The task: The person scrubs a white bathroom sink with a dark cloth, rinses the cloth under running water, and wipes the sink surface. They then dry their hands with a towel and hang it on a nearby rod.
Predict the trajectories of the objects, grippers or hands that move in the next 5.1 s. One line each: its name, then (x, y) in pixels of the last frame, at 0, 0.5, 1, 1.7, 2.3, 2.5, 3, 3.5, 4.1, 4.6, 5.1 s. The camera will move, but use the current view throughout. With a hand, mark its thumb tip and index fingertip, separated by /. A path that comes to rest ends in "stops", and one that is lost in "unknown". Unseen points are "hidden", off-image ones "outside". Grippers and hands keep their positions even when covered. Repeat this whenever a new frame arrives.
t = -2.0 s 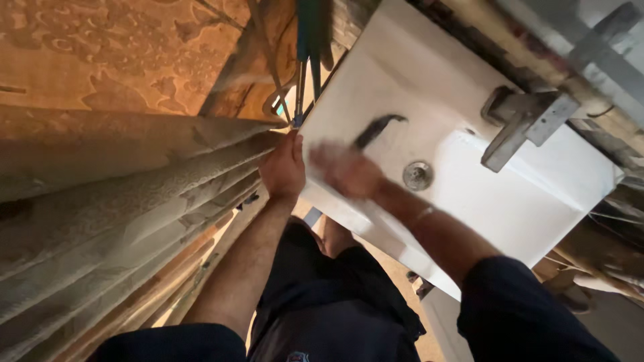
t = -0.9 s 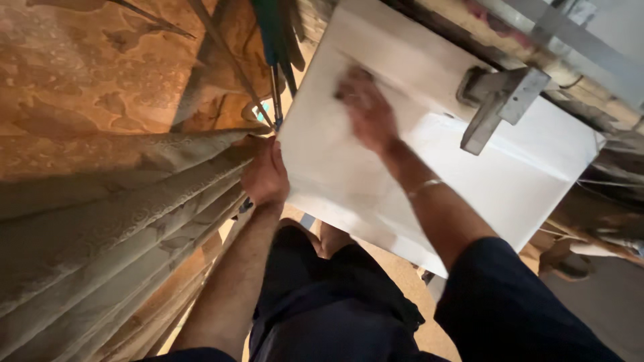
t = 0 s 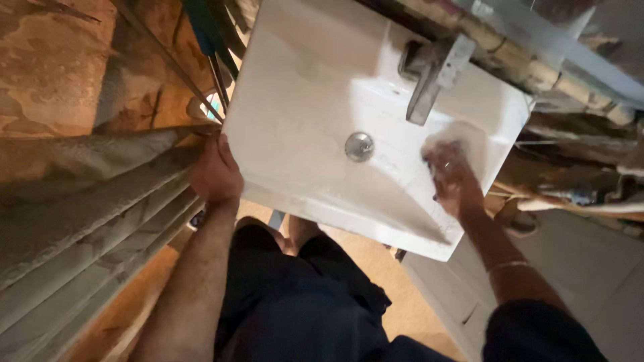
dark cleaning cloth: (439, 165) (454, 162) (481, 98) (458, 71) (476, 151) (429, 205) (379, 198) (299, 162) (250, 148) (271, 129) (303, 100)
left hand: (224, 139)/(221, 133) (231, 136)/(221, 131) (236, 136)/(225, 130) (238, 135)/(227, 133) (237, 135)/(224, 127) (238, 135)/(225, 127) (235, 137)/(224, 130) (232, 135)/(220, 129) (219, 137)/(218, 131) (222, 135)/(219, 130) (224, 138)/(218, 133)
right hand: (431, 184)/(432, 151) (448, 171)/(450, 153) (491, 103)/(496, 86) (447, 84)/(460, 59) (482, 153)/(483, 135) (430, 209)/(418, 194) (383, 194)/(369, 184) (306, 167)/(287, 157) (242, 140)/(221, 124) (262, 142)/(247, 120) (307, 93)/(303, 74)

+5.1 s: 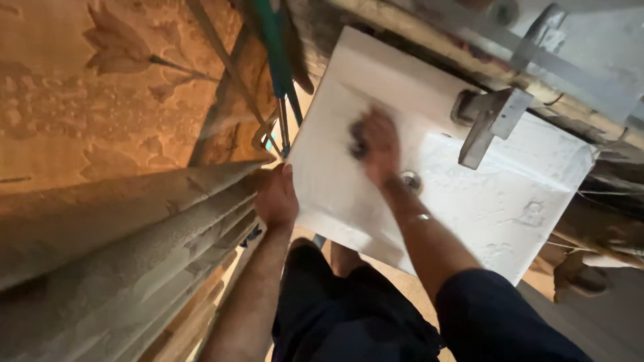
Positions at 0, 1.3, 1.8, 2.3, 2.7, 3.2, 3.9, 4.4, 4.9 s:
dark cleaning cloth: (362, 139) (473, 206) (345, 166) (484, 204) (458, 246) (317, 166) (477, 213) (336, 127) (328, 179)
right hand: (366, 133)/(365, 116) (460, 210)/(469, 181) (344, 183)/(326, 150) (478, 209)/(481, 176) (438, 258)/(423, 233) (306, 184)/(300, 158) (472, 205)/(479, 181) (340, 122)/(338, 94) (317, 184)/(298, 169)

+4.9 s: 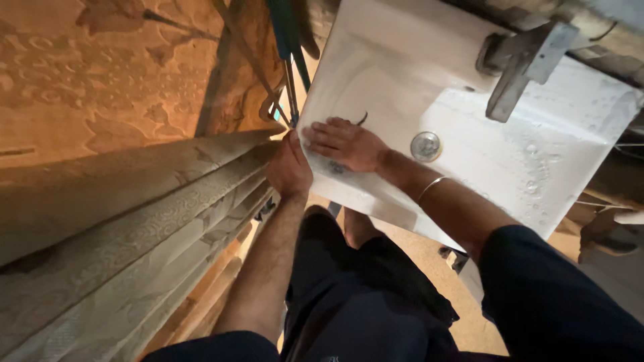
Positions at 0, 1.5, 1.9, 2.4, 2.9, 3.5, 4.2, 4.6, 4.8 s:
dark cleaning cloth: (340, 147) (359, 35) (405, 48) (426, 72) (455, 123) (441, 123) (429, 202) (411, 201) (327, 164)
right hand: (329, 153)/(308, 137) (363, 14)/outside (415, 18)/outside (439, 46)/(443, 9) (445, 157)/(448, 132) (432, 129)/(442, 109) (434, 203)/(431, 200) (408, 202)/(412, 193) (334, 179)/(329, 168)

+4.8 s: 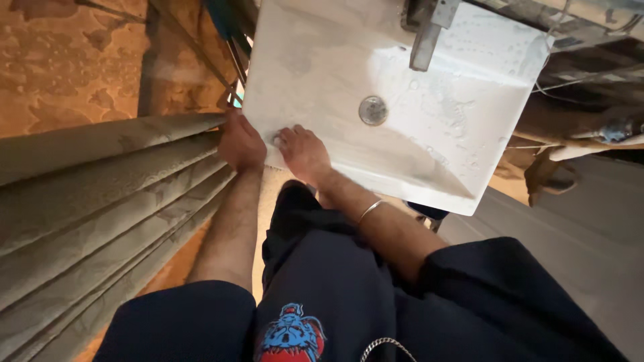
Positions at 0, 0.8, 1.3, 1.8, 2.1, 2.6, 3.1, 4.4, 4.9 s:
dark cleaning cloth: (282, 139) (285, 139) (421, 176) (337, 153) (419, 175) (332, 147) (470, 170) (446, 164) (427, 131)
right hand: (290, 151)/(285, 143) (284, 150)/(290, 146) (411, 179)/(423, 167) (341, 166)/(336, 157) (408, 179)/(417, 166) (331, 162)/(327, 152) (470, 173)/(491, 156) (469, 172)/(456, 154) (437, 144)/(435, 121)

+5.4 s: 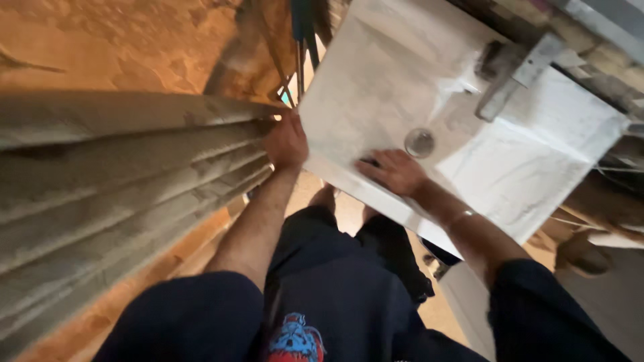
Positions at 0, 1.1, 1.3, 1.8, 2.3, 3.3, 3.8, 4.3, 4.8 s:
dark cleaning cloth: (372, 163) (394, 144) (336, 103) (338, 112) (404, 121) (348, 126) (333, 114) (374, 5) (414, 13)
right hand: (375, 177)/(360, 164) (377, 155)/(377, 134) (335, 114)/(331, 84) (333, 117)/(328, 106) (387, 115)/(389, 118) (356, 137)/(347, 113) (331, 124)/(316, 108) (377, 26)/(377, 6) (411, 38)/(413, 43)

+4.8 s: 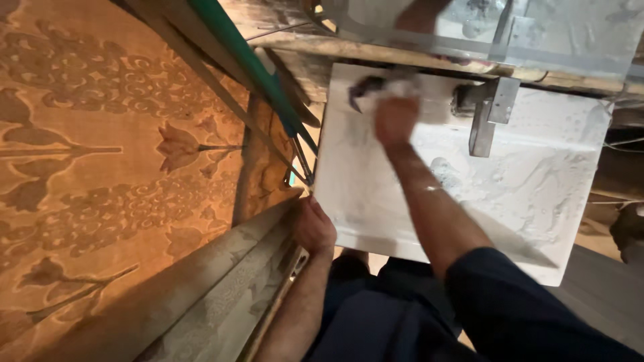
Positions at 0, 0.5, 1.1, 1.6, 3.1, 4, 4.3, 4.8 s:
dark cleaning cloth: (378, 87) (404, 95) (412, 100) (497, 165) (503, 196) (483, 190) (468, 212) (408, 239)
left hand: (315, 202)/(313, 199) (315, 201)/(313, 200) (315, 201)/(312, 197) (314, 200)/(310, 196) (447, 127)/(473, 93) (443, 149)/(447, 108) (415, 206)/(411, 193) (369, 228)/(369, 225)
right hand: (385, 107)/(388, 109) (411, 106)/(427, 101) (415, 115)/(425, 97) (499, 155)/(492, 150) (515, 183)/(495, 188) (496, 191)/(482, 172) (464, 207)/(459, 201) (401, 241)/(404, 235)

